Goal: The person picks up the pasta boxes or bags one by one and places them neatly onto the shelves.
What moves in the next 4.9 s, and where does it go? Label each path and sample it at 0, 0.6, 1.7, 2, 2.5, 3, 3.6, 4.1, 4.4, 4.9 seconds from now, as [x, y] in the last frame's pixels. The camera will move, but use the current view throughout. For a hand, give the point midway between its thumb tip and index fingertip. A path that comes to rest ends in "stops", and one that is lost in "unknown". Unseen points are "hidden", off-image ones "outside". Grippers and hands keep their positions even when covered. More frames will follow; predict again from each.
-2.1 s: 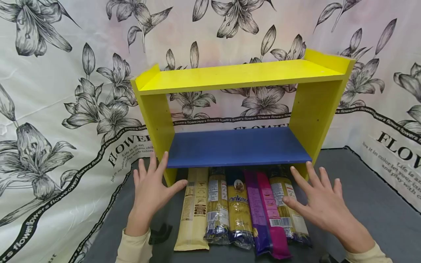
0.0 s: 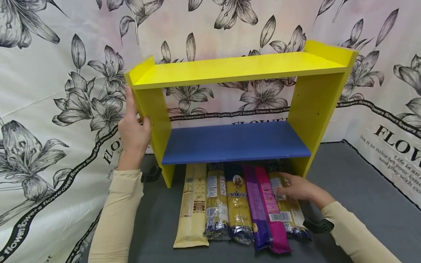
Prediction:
clear spaghetti bag with blue patterned ends: [286, 201] [287, 200] [296, 210] [278, 213] [241, 169] [244, 74] [247, 68] [241, 70] [237, 73] [233, 74]
right hand: [280, 180] [281, 183] [288, 192] [267, 195] [232, 140] [245, 52] [251, 52] [245, 50] [246, 49] [237, 83]

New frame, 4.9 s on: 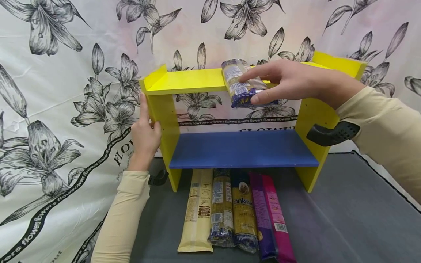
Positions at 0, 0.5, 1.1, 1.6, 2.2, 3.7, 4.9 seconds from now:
clear spaghetti bag with blue patterned ends: [243, 81] [213, 80] [181, 81] [172, 82] [164, 83] stops
right hand: [247, 90] [213, 87] [175, 88] [164, 89] [155, 90] [263, 155] [266, 205]

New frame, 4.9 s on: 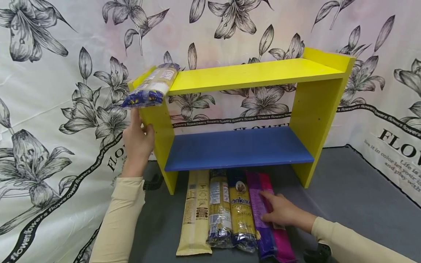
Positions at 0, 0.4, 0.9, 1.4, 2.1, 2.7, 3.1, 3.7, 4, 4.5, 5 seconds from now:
pink and purple pasta bag: [269, 215] [268, 214] [273, 217] [273, 220] [277, 223] [269, 221] [267, 190] [263, 106] [255, 83] [227, 77] [221, 77]
right hand: [263, 203] [265, 202] [271, 206] [270, 211] [275, 214] [266, 217] [263, 185] [264, 96] [254, 65] [235, 61] [236, 54]

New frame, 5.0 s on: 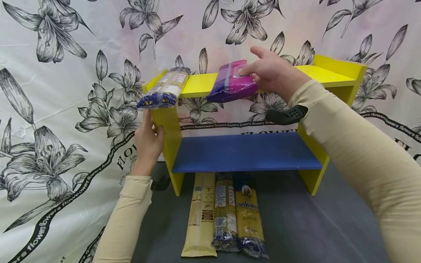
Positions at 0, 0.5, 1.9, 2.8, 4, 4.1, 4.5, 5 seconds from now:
pink and purple pasta bag: [234, 81] [235, 83] [207, 86] stops
right hand: [248, 59] [246, 58] [211, 88] [208, 88] [263, 196] [261, 200] [251, 196] [242, 199]

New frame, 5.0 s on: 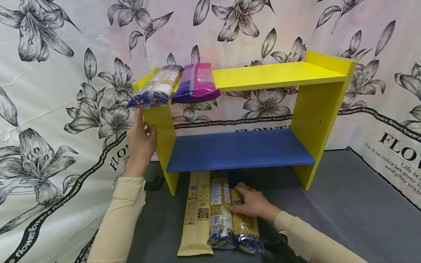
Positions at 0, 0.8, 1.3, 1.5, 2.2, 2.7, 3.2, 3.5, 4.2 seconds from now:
Ankara spaghetti bag with dark blue top: [245, 211] [245, 210] [247, 210] [251, 211] [259, 219] [269, 228] [295, 229] [322, 223] [383, 149]
right hand: [236, 196] [237, 198] [239, 196] [244, 196] [255, 206] [266, 217] [293, 220] [315, 206] [377, 131]

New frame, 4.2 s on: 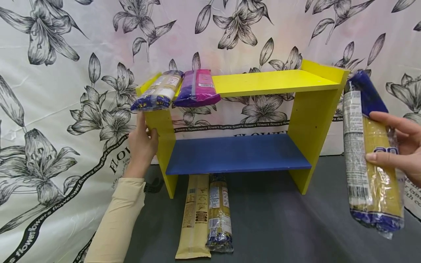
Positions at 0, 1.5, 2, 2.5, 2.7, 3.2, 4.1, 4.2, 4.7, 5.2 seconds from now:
Ankara spaghetti bag with dark blue top: [373, 152] [252, 78] [245, 82] [239, 84] stops
right hand: [368, 135] [255, 62] [249, 62] [243, 72] [245, 85] [240, 87] [241, 88] [241, 88] [280, 95] [285, 144]

